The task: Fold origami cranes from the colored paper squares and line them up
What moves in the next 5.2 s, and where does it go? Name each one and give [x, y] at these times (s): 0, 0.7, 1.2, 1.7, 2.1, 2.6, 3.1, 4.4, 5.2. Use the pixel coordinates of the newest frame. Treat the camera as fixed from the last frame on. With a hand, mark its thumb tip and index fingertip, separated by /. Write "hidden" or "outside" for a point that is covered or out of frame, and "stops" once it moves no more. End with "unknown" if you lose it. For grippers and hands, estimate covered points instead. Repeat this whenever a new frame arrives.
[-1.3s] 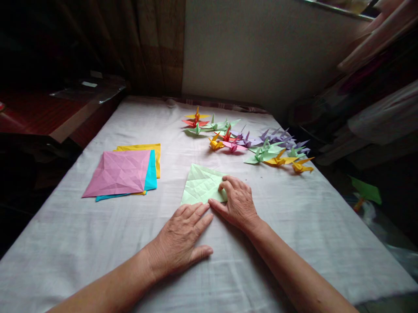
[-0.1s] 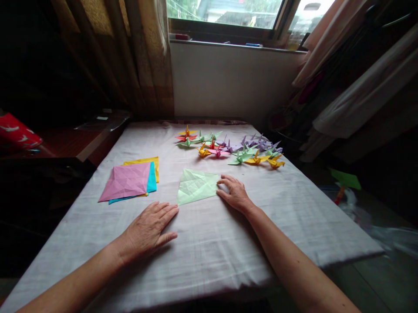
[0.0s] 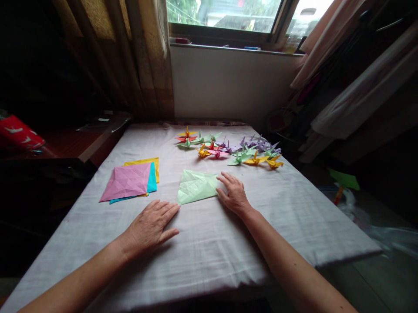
left hand: [178, 230]/[180, 208] [187, 203]/[181, 205] [185, 178]/[187, 169] [168, 192]/[175, 184] [169, 206]/[177, 203] [174, 198]/[179, 199] [177, 193]/[177, 193] [192, 217]/[198, 204] [192, 217]/[199, 204]
right hand: [218, 188]/[216, 178] [217, 204]/[217, 188] [211, 203]/[200, 191] [210, 194]/[205, 198] [209, 204]/[204, 199] [207, 207]/[204, 202] [208, 202]/[209, 204] [210, 201]/[211, 205] [207, 207]/[200, 200]

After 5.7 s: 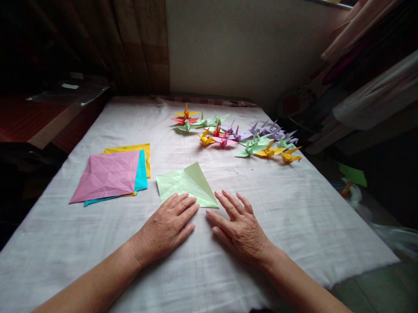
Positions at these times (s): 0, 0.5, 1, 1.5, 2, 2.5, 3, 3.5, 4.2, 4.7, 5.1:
light green origami paper: [186, 186] [186, 186] [185, 185] [185, 186] [185, 186] [186, 186] [184, 192] [185, 195] [190, 194] [189, 190] [189, 188]
left hand: [192, 225]/[200, 208] [191, 224]/[200, 207] [191, 224]/[199, 207] [175, 227]/[184, 203] [160, 223]/[167, 205] [173, 204]/[170, 192] [174, 223]/[176, 222] [175, 222]/[186, 227] [160, 216]/[174, 212] [167, 217]/[168, 216] [167, 211]/[167, 207]
right hand: [214, 226]/[207, 213] [211, 225]/[206, 205] [215, 226]/[211, 206] [219, 223]/[213, 205] [218, 223]/[213, 204] [218, 223]/[212, 205] [216, 209]/[212, 194] [213, 205]/[205, 198] [208, 217]/[206, 219] [209, 207]/[207, 208] [205, 192]/[207, 197]

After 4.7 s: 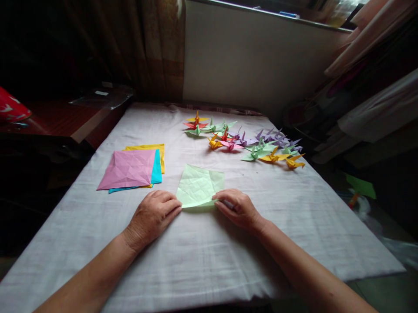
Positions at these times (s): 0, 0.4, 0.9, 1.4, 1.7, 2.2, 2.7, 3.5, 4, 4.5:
left hand: [180, 208]/[180, 208] [179, 203]/[179, 200] [180, 203]/[186, 201] [193, 221]/[197, 205] [193, 221]/[197, 205] [194, 219]/[197, 204] [190, 221]/[194, 206] [171, 219]/[178, 209] [172, 215]/[177, 211] [183, 212]/[186, 214]
right hand: [217, 202]/[215, 204] [213, 189]/[214, 194] [209, 188]/[213, 192] [209, 188]/[213, 192] [209, 187]/[213, 191] [203, 194]/[210, 190] [218, 194]/[223, 189] [190, 220]/[184, 198] [222, 208]/[222, 191] [219, 200]/[210, 185]

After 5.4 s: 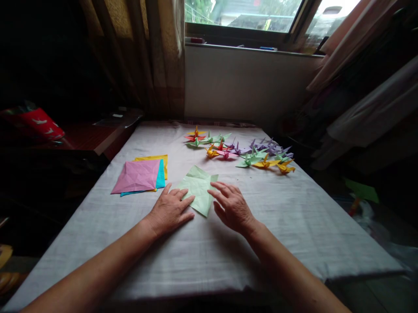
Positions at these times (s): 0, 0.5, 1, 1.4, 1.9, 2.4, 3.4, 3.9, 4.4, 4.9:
left hand: [193, 214]/[195, 199] [191, 210]/[193, 197] [188, 209]/[186, 202] [190, 210]/[192, 200] [187, 204]/[184, 210] [187, 195]/[189, 189] [204, 219]/[206, 203] [203, 219]/[207, 203] [204, 220]/[208, 204] [199, 219]/[205, 204]
right hand: [217, 201]/[207, 192] [204, 214]/[204, 211] [207, 213]/[205, 207] [207, 210]/[205, 208] [208, 209]/[205, 204] [218, 202]/[219, 205] [218, 201]/[221, 206] [218, 200]/[221, 205] [215, 203]/[216, 203] [223, 203]/[223, 204]

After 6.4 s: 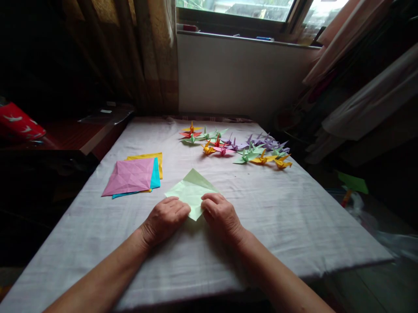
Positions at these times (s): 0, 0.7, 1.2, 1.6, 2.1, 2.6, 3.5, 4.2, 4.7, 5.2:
light green origami paper: [193, 193] [198, 191] [197, 190] [197, 193] [197, 190] [198, 190] [198, 192] [199, 191] [189, 186] [188, 184]
left hand: [184, 210]/[189, 213] [179, 200]/[186, 198] [182, 207]/[186, 210] [179, 212]/[180, 212] [181, 208]/[179, 212] [181, 208]/[180, 209] [182, 208]/[190, 207] [178, 210]/[186, 203] [177, 216]/[185, 200] [184, 214]/[187, 199]
right hand: [207, 206]/[201, 209] [209, 209]/[206, 211] [200, 209]/[199, 211] [213, 212]/[208, 210] [212, 199]/[215, 204] [212, 199]/[215, 204] [208, 201]/[213, 197] [216, 205]/[213, 189] [215, 186]/[203, 178] [199, 199]/[195, 201]

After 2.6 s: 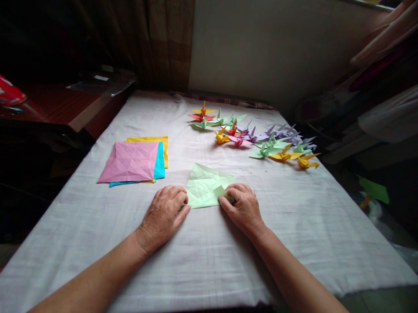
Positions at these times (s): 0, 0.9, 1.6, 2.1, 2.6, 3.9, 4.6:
light green origami paper: [208, 185] [207, 187] [208, 186] [197, 180] [197, 178] [198, 185] [198, 182]
left hand: [187, 205]/[186, 206] [188, 205]/[197, 204] [184, 206]/[193, 199] [182, 213]/[192, 195] [190, 212]/[195, 195] [183, 193]/[188, 181] [198, 221]/[206, 206]
right hand: [222, 197]/[225, 202] [217, 199]/[223, 194] [227, 203]/[225, 186] [227, 182]/[214, 172] [209, 196]/[203, 197] [222, 205]/[222, 207] [223, 206]/[216, 197]

